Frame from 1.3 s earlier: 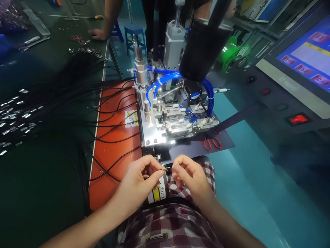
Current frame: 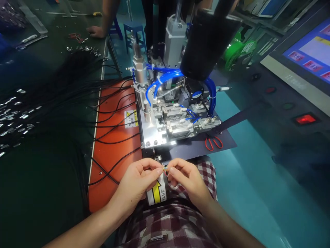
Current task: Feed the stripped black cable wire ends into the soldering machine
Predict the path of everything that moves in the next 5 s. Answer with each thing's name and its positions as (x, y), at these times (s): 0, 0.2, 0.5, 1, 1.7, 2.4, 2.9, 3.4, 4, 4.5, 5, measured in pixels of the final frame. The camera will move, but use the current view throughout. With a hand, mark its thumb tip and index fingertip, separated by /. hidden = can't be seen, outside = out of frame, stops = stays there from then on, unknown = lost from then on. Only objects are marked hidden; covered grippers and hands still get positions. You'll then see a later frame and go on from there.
black cable with stripped end: (107, 173) (107, 172) (107, 172) (109, 174) (109, 173) (108, 174) (108, 173) (110, 166) (112, 159) stops
left hand: (166, 167)/(163, 173) (167, 168)/(164, 174) (166, 167)/(163, 173) (169, 173)/(166, 178) (167, 170)/(165, 177) (167, 170)/(165, 176) (167, 171)/(165, 171) (156, 164)/(159, 164) (152, 165)/(161, 158) (150, 166)/(159, 158) (148, 166)/(160, 157)
right hand: (167, 169)/(167, 173) (170, 166)/(169, 171) (169, 168)/(169, 172) (167, 167)/(170, 173) (168, 170)/(171, 175) (168, 170)/(169, 176) (167, 168)/(170, 174) (165, 158)/(168, 164) (163, 155)/(166, 160) stops

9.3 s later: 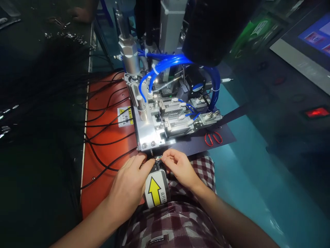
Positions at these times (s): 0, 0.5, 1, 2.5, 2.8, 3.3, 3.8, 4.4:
black cable with stripped end: (103, 164) (103, 162) (101, 162) (104, 165) (101, 167) (100, 153) stops
left hand: (143, 170)/(154, 162) (145, 173)/(153, 161) (148, 171)/(156, 161) (148, 171)/(158, 161) (127, 185)/(138, 167) (127, 190)/(133, 170) (95, 234)/(109, 221) (51, 206)/(64, 207)
right hand: (161, 157)/(164, 162) (160, 154)/(163, 160) (160, 154)/(163, 161) (160, 153)/(163, 162) (160, 155)/(163, 162) (178, 151)/(172, 157) (182, 163)/(179, 168) (181, 166)/(178, 172)

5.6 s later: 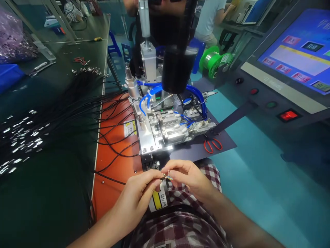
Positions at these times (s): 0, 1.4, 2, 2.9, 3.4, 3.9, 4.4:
black cable with stripped end: (111, 179) (108, 182) (105, 182) (107, 185) stops
left hand: (160, 182)/(167, 183) (162, 182)/(163, 184) (157, 172)/(159, 171) (158, 171)/(157, 178) (158, 173)/(159, 181) (158, 175)/(159, 180) (162, 180)/(161, 183)
right hand: (169, 172)/(164, 174) (165, 170)/(169, 180) (157, 173)/(159, 180) (161, 176)/(162, 179) (163, 174)/(165, 179) (162, 174)/(164, 178) (164, 176)/(166, 182)

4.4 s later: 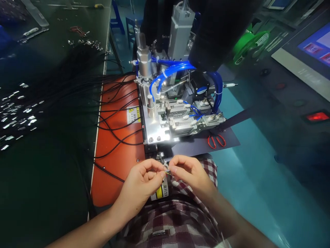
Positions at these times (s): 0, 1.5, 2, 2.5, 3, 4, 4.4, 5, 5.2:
left hand: (168, 172)/(165, 174) (172, 178)/(168, 179) (172, 181)/(170, 183) (168, 170)/(166, 176) stops
right hand: (170, 168)/(171, 174) (175, 170)/(176, 176) (177, 174)/(179, 179) (175, 167)/(175, 173) (170, 171)/(171, 175) (174, 173)/(174, 177) (174, 171)/(176, 177) (170, 172)/(171, 175) (171, 170)/(171, 175)

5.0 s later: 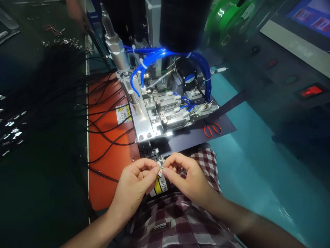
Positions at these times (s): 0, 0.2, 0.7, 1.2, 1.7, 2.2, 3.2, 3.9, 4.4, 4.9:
black cable with stripped end: (105, 176) (105, 176) (103, 176) (102, 177) (103, 173) (107, 163) (106, 153) stops
left hand: (160, 167)/(160, 171) (160, 167)/(159, 172) (158, 164)/(158, 173) (159, 165)/(158, 173) (161, 170)/(161, 172) (158, 172)/(163, 171) (144, 160)/(156, 151) stops
right hand: (164, 168)/(165, 171) (165, 167)/(165, 172) (160, 166)/(162, 170) (160, 166)/(163, 169) (161, 166)/(164, 173) (161, 163)/(166, 170) (157, 147)/(161, 152) stops

